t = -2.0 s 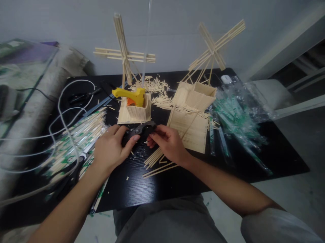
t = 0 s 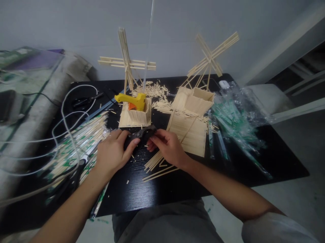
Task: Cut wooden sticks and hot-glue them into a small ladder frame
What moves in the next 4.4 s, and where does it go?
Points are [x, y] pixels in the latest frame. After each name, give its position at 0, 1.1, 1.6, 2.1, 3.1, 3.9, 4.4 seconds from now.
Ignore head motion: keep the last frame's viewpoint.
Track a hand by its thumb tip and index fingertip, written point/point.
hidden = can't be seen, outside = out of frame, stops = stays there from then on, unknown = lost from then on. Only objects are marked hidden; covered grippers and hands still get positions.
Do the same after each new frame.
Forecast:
black cutting pliers: [140, 136] [139, 135] [131, 128] [131, 133] [125, 130] stops
short wooden stick piece: hidden hidden [149, 134] [144, 141] stops
left hand: [136, 138]/[129, 138] [134, 137]/[129, 140] [129, 133]/[133, 146] [145, 143]/[142, 141] [141, 142]/[139, 143] [139, 141]/[136, 141] [140, 141]/[136, 141]
right hand: [148, 135]/[149, 140] [147, 136]/[148, 137] [146, 138]/[148, 133] [144, 139]/[154, 140] [147, 135]/[145, 143] [146, 141]/[146, 145] [146, 141]/[146, 145]

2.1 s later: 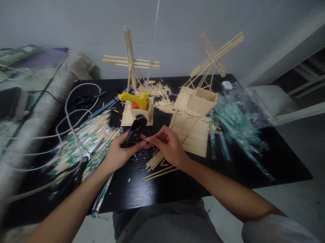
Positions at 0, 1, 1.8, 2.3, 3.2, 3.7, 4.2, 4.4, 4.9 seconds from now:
black cutting pliers: [134, 132] [128, 129] [126, 127] [127, 127] [130, 133] [141, 134] [143, 136] stops
left hand: [148, 142]/[144, 140] [143, 141]/[141, 142] [141, 140]/[138, 140] [142, 140]/[138, 140] [140, 139]/[137, 138] [133, 140]/[134, 132] [134, 141]/[134, 136] stops
right hand: [147, 137]/[156, 139] [150, 134]/[148, 142] [149, 140]/[148, 144] [149, 140]/[149, 144] [145, 143]/[144, 141] [150, 136]/[152, 135] stops

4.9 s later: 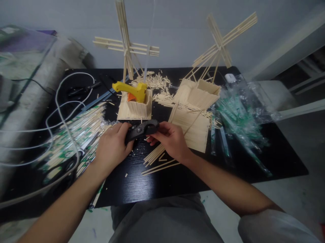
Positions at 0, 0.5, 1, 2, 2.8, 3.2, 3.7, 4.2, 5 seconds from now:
black cutting pliers: [141, 130] [141, 130] [129, 122] [131, 122] [135, 127] [129, 123] [130, 126] [125, 122] [128, 126]
short wooden stick piece: hidden hidden [148, 128] [144, 136] [138, 135] stops
left hand: [130, 135]/[130, 130] [130, 135]/[131, 129] [134, 130]/[129, 137] [143, 134]/[139, 139] [138, 134]/[133, 138] [137, 131]/[133, 135] [137, 132]/[133, 138] [136, 133]/[135, 138] [141, 137]/[138, 139]
right hand: [147, 131]/[151, 132] [148, 130]/[150, 132] [146, 131]/[147, 129] [144, 132]/[149, 137] [152, 138]/[141, 137] [147, 136]/[144, 137] [140, 139]/[145, 136] [142, 140]/[149, 138] [139, 144]/[144, 138]

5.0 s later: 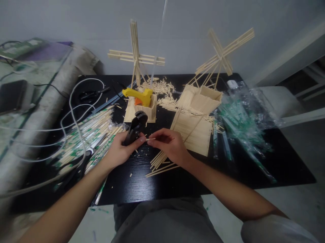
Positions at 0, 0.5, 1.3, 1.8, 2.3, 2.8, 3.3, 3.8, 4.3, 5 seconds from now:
black cutting pliers: [135, 128] [137, 129] [140, 130] [135, 124] [134, 123] [136, 121] [137, 121] [134, 117] [136, 118] [140, 119]
left hand: [146, 138]/[143, 141] [145, 137]/[141, 143] [139, 135]/[139, 135] [138, 130]/[136, 132] [137, 130]/[135, 131] [134, 128]/[136, 134] [134, 128]/[137, 133] [131, 125]/[137, 129] [133, 125]/[138, 130] [136, 126]/[140, 132]
right hand: [145, 145]/[149, 140] [148, 140]/[149, 134] [150, 136]/[150, 131] [155, 140]/[143, 137] [159, 136]/[149, 124] [161, 139]/[147, 129] [157, 143]/[142, 135] [160, 141]/[146, 132] [155, 139]/[145, 135] [168, 161]/[167, 162]

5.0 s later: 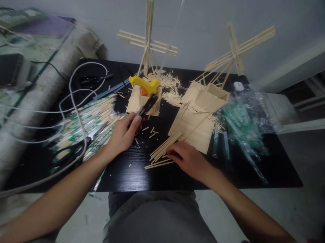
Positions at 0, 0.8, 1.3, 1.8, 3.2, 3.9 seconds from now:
black cutting pliers: [145, 109] [151, 119] [139, 119] [95, 123] [80, 129] [80, 129]
left hand: [140, 116]/[142, 124] [148, 125]/[146, 128] [136, 128]/[133, 121] [95, 128]/[84, 116] [106, 149]/[112, 144] [148, 89]/[143, 87]
right hand: [168, 155]/[167, 155] [176, 160]/[173, 163] [178, 156]/[174, 157] [170, 162]/[165, 161] [171, 162]/[166, 162] [172, 165]/[168, 166]

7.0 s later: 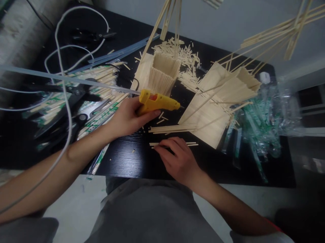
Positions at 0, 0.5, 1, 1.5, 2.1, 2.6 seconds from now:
yellow hot glue gun: [157, 103] [144, 114] [128, 107] [128, 92] [158, 43] [163, 53]
left hand: [157, 114]/[154, 110] [148, 133]/[147, 124] [132, 117]/[131, 110] [129, 99]/[110, 110] [160, 47]/[138, 58] [138, 88]/[130, 87]

